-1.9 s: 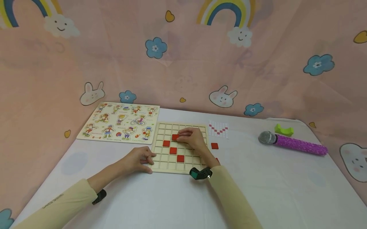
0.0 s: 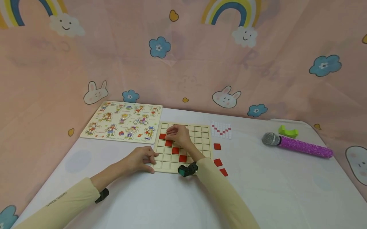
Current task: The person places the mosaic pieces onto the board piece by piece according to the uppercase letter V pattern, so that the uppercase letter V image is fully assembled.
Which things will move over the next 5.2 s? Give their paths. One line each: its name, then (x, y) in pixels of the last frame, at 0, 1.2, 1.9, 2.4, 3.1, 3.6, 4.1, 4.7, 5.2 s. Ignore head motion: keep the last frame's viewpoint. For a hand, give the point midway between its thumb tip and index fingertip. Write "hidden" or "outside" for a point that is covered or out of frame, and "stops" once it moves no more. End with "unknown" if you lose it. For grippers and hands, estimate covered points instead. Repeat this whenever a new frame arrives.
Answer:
red square mosaic tile: (224, 172) (224, 172) (224, 172) (223, 173) (227, 166) (224, 160) (222, 156) (214, 152) (206, 151)
right hand: (171, 134) (215, 137) (231, 165) (230, 171) (235, 165) (233, 158) (230, 153) (222, 151) (213, 149)

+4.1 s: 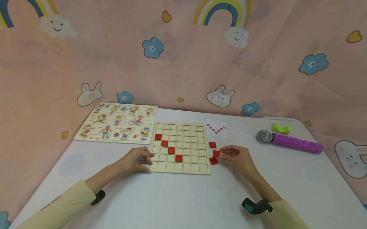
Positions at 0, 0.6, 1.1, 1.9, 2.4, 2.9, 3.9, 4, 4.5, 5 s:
red square mosaic tile: (217, 154) (209, 150) (201, 150) (192, 151) (189, 151) stops
right hand: (225, 151) (217, 149) (208, 148) (199, 150) (196, 150) (195, 149) (219, 146) (222, 145) (220, 144) (222, 142)

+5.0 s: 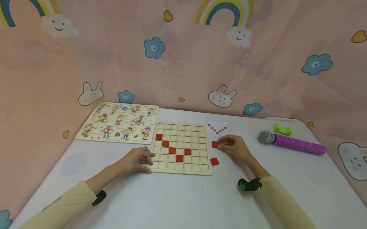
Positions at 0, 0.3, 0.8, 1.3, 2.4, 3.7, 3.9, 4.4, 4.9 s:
red square mosaic tile: (216, 144) (215, 144) (212, 145) (204, 147) (197, 145) stops
right hand: (223, 143) (223, 142) (220, 143) (212, 145) (205, 144) (204, 143) (204, 143) (205, 143) (213, 145)

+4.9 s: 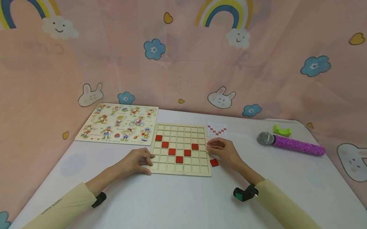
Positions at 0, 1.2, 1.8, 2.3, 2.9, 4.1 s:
red square mosaic tile: (214, 163) (214, 162) (219, 153) (219, 147) (214, 142) (202, 141)
right hand: (213, 146) (222, 160) (227, 152) (227, 145) (222, 141) (210, 139)

